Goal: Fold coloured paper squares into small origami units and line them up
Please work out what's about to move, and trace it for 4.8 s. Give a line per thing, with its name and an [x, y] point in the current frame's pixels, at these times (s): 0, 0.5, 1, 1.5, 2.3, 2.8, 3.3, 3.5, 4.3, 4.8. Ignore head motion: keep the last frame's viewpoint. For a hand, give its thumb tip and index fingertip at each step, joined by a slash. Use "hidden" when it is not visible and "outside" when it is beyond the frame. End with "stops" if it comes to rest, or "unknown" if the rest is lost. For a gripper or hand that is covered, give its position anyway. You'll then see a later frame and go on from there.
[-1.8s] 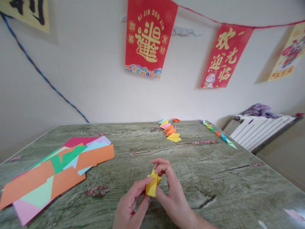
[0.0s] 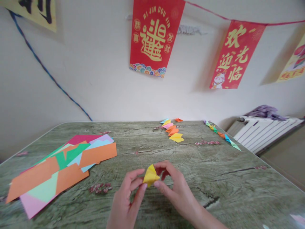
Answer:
yellow origami paper: [151, 176] [152, 182] [150, 182] [153, 184] [154, 182] [153, 182] [148, 182] [150, 181] stops
left hand: [146, 183]/[144, 174] [149, 185]/[148, 187] [149, 184]/[147, 193] [149, 186]/[147, 193] [147, 183]/[148, 189] [150, 183]/[148, 190] [139, 180]/[146, 184] [134, 190]/[150, 184] [139, 192]/[151, 186] [148, 185]/[149, 188]
right hand: [154, 182]/[153, 172] [151, 182]/[150, 190] [149, 183]/[152, 188] [155, 178]/[155, 184] [152, 182]/[156, 186] [153, 180]/[157, 185] [151, 186]/[152, 189] [156, 186]/[152, 187] [162, 184]/[154, 177] [155, 186]/[154, 186]

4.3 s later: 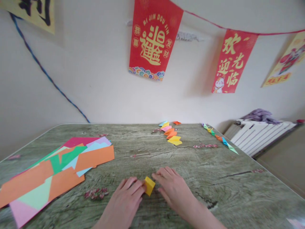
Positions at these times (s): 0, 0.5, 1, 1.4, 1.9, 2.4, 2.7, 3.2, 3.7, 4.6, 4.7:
left hand: [136, 196]/[148, 189] [145, 189]/[147, 192] [142, 183]/[142, 187] [140, 182]/[142, 187] [138, 184]/[145, 180] [138, 183]/[145, 180] [139, 185]/[153, 176] [148, 180]/[145, 183] [140, 185]/[145, 190] stops
right hand: [161, 188]/[152, 181] [153, 190]/[152, 190] [153, 182]/[154, 185] [152, 180]/[154, 183] [157, 176]/[157, 178] [157, 180]/[153, 179] [158, 178]/[153, 177] [151, 185]/[151, 184] [157, 185]/[151, 186] [156, 185]/[157, 188] [157, 185]/[157, 188]

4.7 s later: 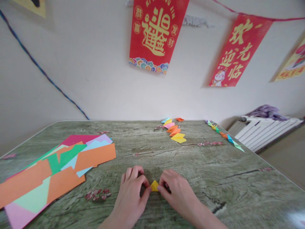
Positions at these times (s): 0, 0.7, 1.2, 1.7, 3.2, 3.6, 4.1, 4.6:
left hand: [146, 187]/[148, 191] [141, 190]/[151, 186] [141, 187]/[156, 182] [145, 189]/[157, 184] [152, 191]/[158, 184] [152, 194]/[156, 185] [151, 191]/[154, 186] [155, 192]/[152, 191]
right hand: [161, 185]/[162, 189] [160, 187]/[160, 187] [166, 187]/[160, 187] [158, 188]/[154, 188] [160, 192]/[152, 187] [161, 189]/[152, 190] [160, 189]/[148, 189] [153, 189]/[152, 186]

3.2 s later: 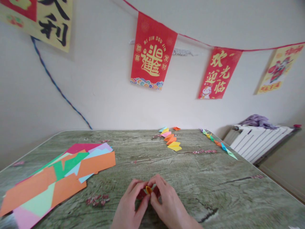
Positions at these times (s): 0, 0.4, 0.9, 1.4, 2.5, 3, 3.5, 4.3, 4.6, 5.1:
yellow origami paper: [149, 190] [150, 192] [146, 189] [145, 191] [149, 201] [152, 198] [154, 200] stops
left hand: [148, 195]/[153, 188] [147, 197]/[151, 188] [147, 193]/[149, 190] [150, 195]/[148, 195] [153, 204]/[149, 210] [144, 206]/[150, 197] [146, 200]/[152, 201] [146, 197]/[149, 203] [148, 198]/[150, 201] [150, 199]/[152, 205]
right hand: [155, 196]/[148, 191] [155, 193]/[147, 194] [154, 192]/[144, 192] [148, 191]/[147, 189] [146, 193]/[152, 201] [155, 191]/[154, 192] [161, 197]/[154, 200] [160, 196]/[158, 202] [160, 196]/[158, 200] [160, 201]/[159, 205]

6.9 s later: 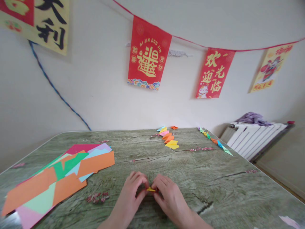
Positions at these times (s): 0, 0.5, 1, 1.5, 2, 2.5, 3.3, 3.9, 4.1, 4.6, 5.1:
yellow origami paper: [151, 190] [148, 193] [148, 191] [149, 191] [148, 190] [147, 191] [148, 190] [148, 191] [148, 192] [146, 178] [149, 183]
left hand: [143, 188]/[147, 192] [142, 195]/[145, 200] [145, 193]/[144, 195] [145, 190]/[144, 192] [144, 191]/[146, 190] [145, 192]/[146, 193] [146, 192]/[144, 194] [145, 191]/[145, 193] [145, 189]/[144, 194] [141, 176]/[141, 179] [141, 181]/[143, 183]
right hand: [155, 190]/[152, 193] [152, 195]/[152, 200] [153, 191]/[152, 194] [156, 189]/[153, 191] [154, 190]/[151, 188] [152, 191]/[151, 194] [152, 190]/[150, 187] [153, 189]/[150, 191] [152, 190]/[150, 193] [152, 180]/[153, 183] [146, 192]/[149, 189]

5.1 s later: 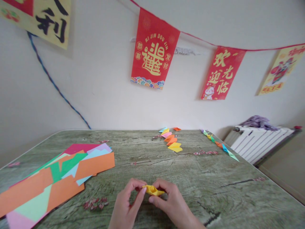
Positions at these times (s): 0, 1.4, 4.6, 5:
yellow origami paper: [152, 190] [150, 193] [176, 129] [175, 128]
right hand: [149, 200]/[153, 197] [157, 193]/[152, 197] [178, 131]/[176, 129] [167, 168]/[159, 159]

